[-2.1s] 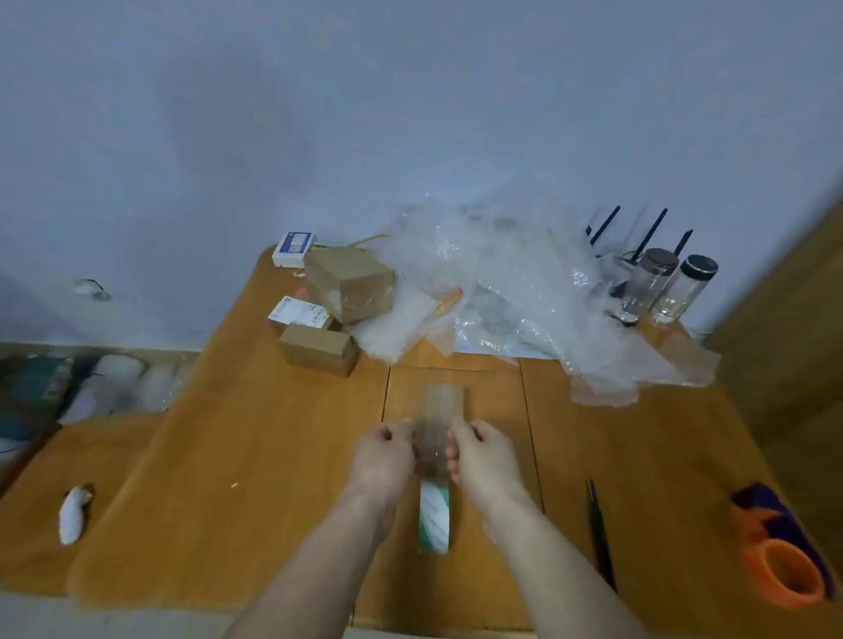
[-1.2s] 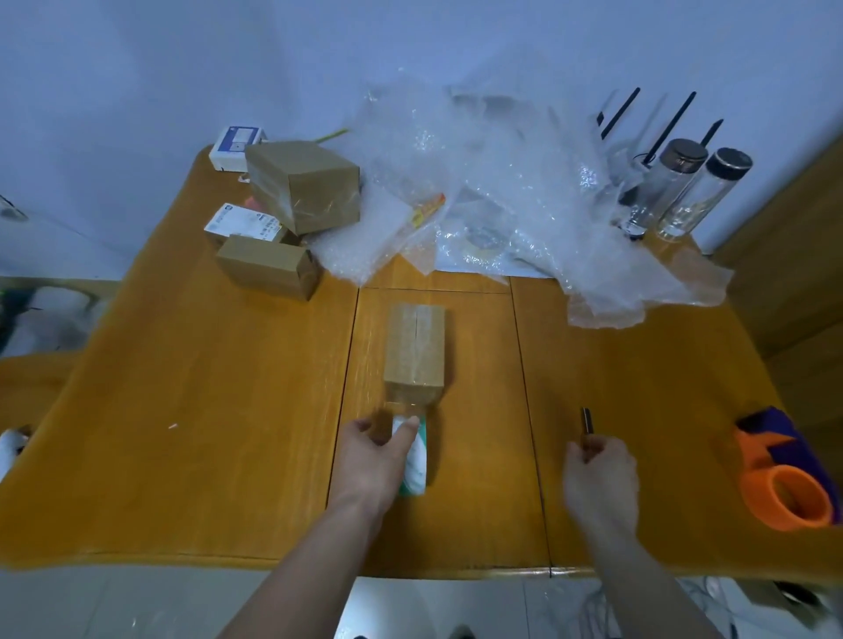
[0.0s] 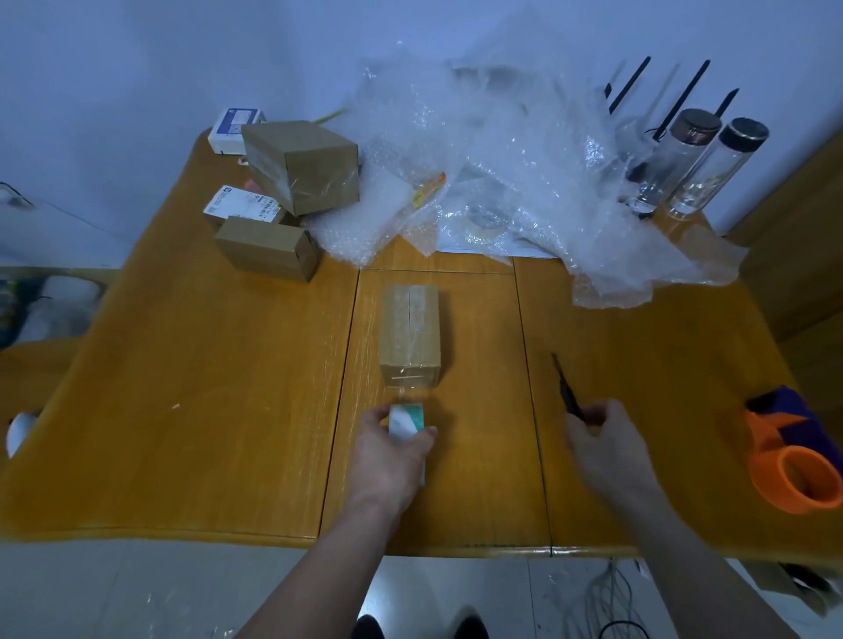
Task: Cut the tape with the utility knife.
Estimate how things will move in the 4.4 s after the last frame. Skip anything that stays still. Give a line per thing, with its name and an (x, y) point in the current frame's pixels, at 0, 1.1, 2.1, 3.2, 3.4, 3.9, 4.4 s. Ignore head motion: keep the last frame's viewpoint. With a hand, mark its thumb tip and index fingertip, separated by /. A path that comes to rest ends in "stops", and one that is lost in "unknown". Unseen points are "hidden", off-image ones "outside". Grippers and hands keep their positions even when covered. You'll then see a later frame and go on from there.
clear tape roll with green and white core: (408, 435) (410, 433) (419, 454) (425, 474) (425, 475) (426, 480) (427, 482)
black utility knife: (573, 406) (427, 384) (423, 387) (431, 397) (428, 401) (434, 398) (550, 429)
left hand: (431, 419)/(393, 399) (434, 419)/(398, 406) (416, 407)/(415, 410) (417, 423)/(424, 429) stops
right hand: (567, 415)/(580, 406) (442, 378)/(445, 376) (436, 384)/(430, 370) (441, 392)/(439, 371) (439, 391)/(432, 369) (464, 362)/(439, 362) (541, 421)/(541, 434)

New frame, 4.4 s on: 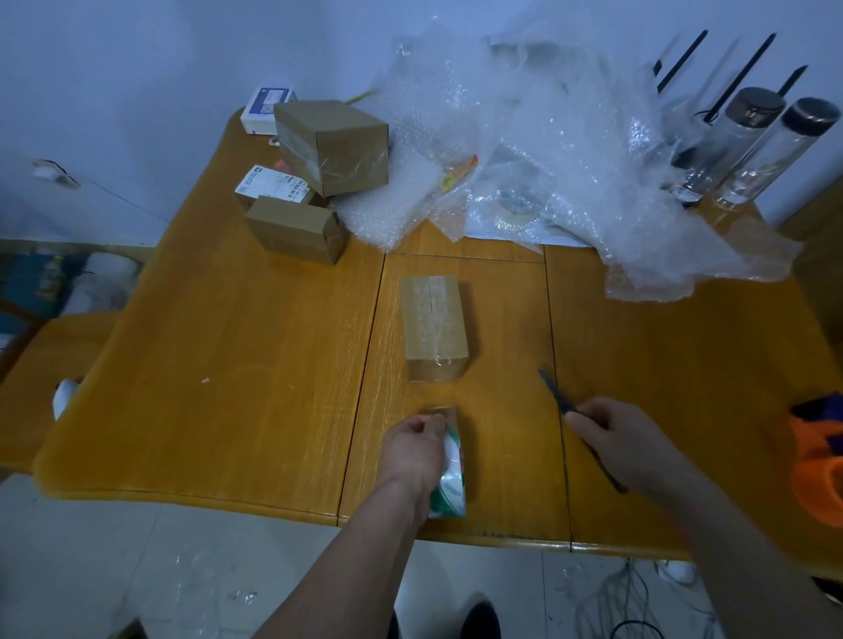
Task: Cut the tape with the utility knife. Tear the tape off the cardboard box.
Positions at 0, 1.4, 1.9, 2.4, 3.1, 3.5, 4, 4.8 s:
black utility knife: (578, 424) hidden (635, 408) stops
right hand: (568, 416)/(566, 429) (430, 354)/(422, 310) (431, 368)/(429, 318) (417, 382)/(427, 318) (425, 369)/(426, 314) (439, 372)/(427, 317) (417, 365)/(429, 320) (441, 380)/(430, 319)

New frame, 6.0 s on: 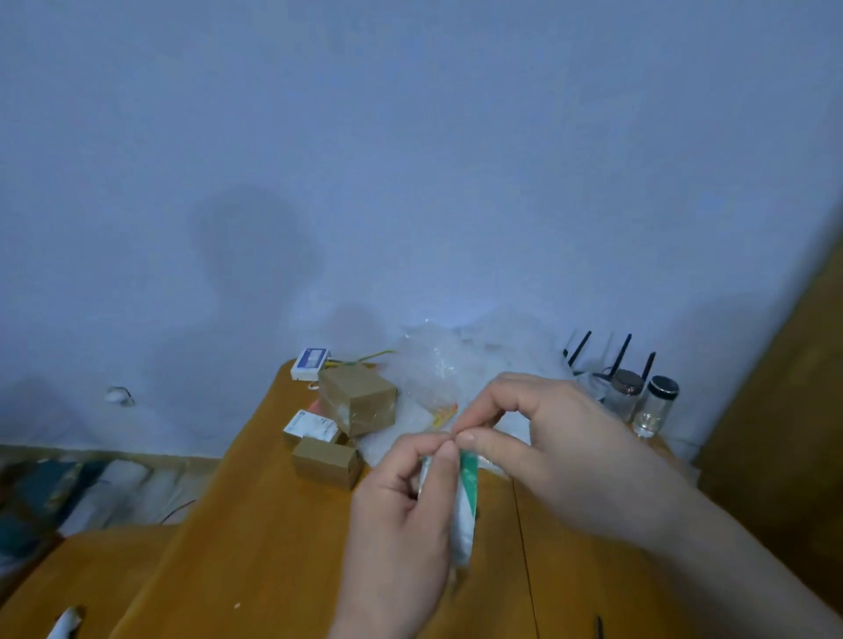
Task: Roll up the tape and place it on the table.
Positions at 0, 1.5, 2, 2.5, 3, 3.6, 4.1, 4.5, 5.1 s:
clear tape roll with green and white core: (457, 503) (452, 420) (443, 424) (444, 433) (446, 425) (470, 417) (474, 399) (489, 428) (543, 481)
left hand: (460, 443)/(473, 442) (457, 356)/(465, 341) (458, 361)/(459, 335) (462, 378)/(464, 345) (477, 401)/(409, 296) (493, 422)/(413, 317) (502, 422)/(443, 307) (522, 452)/(455, 341) (563, 508)/(521, 416)
right hand: (460, 433)/(459, 434) (422, 299)/(456, 322) (438, 286)/(418, 311) (444, 338)/(438, 349) (444, 355)/(450, 362) (468, 344)/(473, 318) (445, 345)/(439, 339) (520, 319)/(487, 343) (568, 482)/(549, 490)

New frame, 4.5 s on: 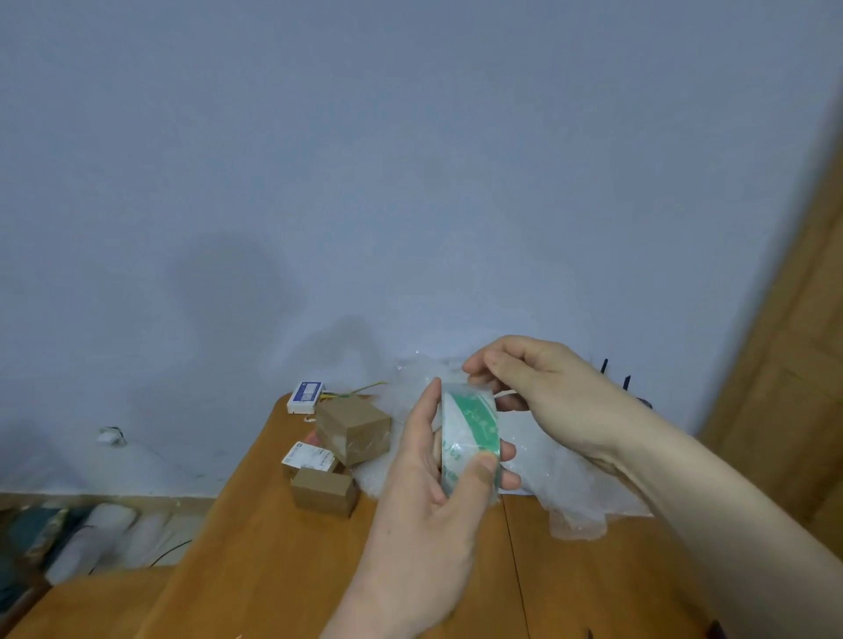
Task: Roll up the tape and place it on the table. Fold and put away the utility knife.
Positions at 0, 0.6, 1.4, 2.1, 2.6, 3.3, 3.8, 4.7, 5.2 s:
clear tape roll with green and white core: (469, 441) (518, 487) outside outside stops
black utility knife: hidden outside outside outside outside outside outside (601, 618) (606, 588)
left hand: (491, 454)/(440, 373) (532, 508)/(496, 434) outside/(651, 621) outside outside outside outside (596, 612)/(604, 628) (602, 577)/(609, 598)
right hand: (489, 354)/(464, 374) (535, 485)/(520, 492) outside outside outside outside outside (607, 624)/(594, 627) (615, 592)/(605, 606)

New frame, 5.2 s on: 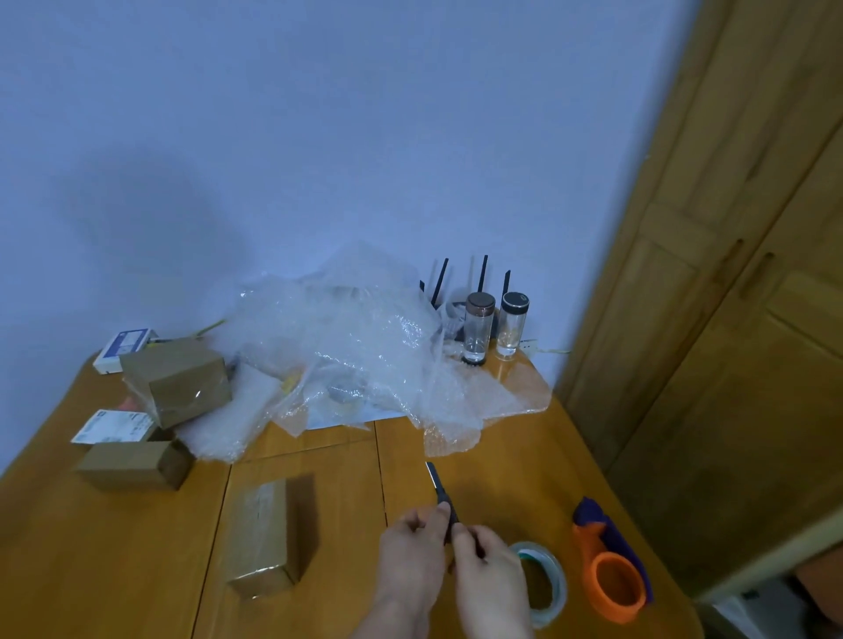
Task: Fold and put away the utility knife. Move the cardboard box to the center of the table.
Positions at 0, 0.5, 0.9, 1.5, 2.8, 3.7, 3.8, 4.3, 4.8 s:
clear tape roll with green and white core: (533, 584) (533, 584) (533, 584) (533, 584) (533, 584) (517, 582) (515, 583) (524, 584) (524, 584)
black utility knife: (449, 515) (444, 517) (439, 532) (446, 552) (439, 610) stops
left hand: (443, 505)/(450, 529) (438, 488)/(445, 514) (428, 488)/(435, 512) (434, 522)/(438, 517) (421, 606)/(422, 565) (450, 620)/(428, 561) (452, 620)/(428, 562) (389, 588)/(369, 549) (229, 573)/(222, 544)
right hand: (458, 518)/(445, 538) (447, 538)/(422, 512) (447, 540)/(429, 512) (444, 576)/(448, 568) (436, 627)/(443, 606) (510, 622)/(504, 610) (507, 624)/(500, 613) (446, 578)/(457, 551) (262, 555)/(283, 533)

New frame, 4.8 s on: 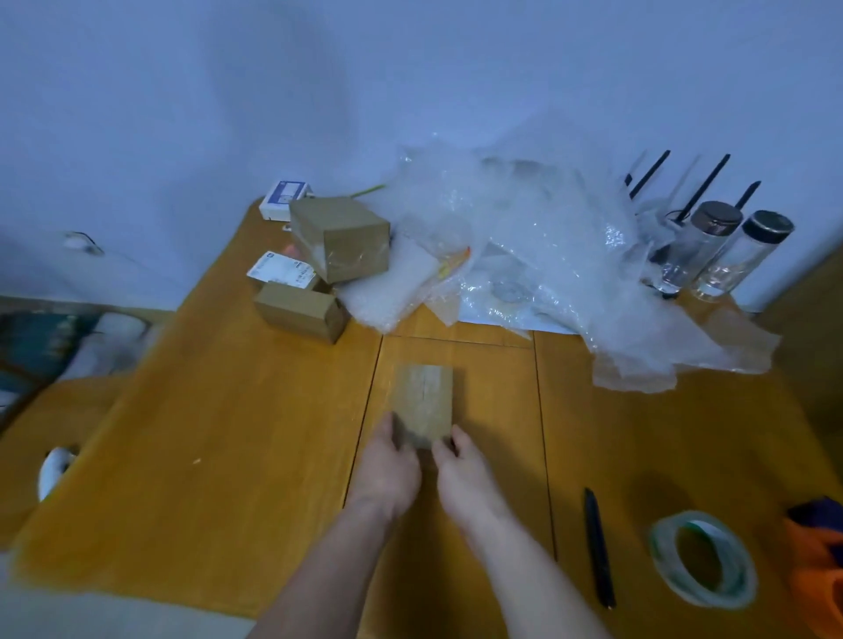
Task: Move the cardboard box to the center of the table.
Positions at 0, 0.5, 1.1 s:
small taped cardboard box: (423, 404) (431, 476) (429, 475)
left hand: (406, 442)/(393, 411) (408, 528)/(389, 479) (391, 521)/(376, 473)
right hand: (439, 436)/(451, 419) (445, 520)/(469, 491) (448, 513)/(473, 488)

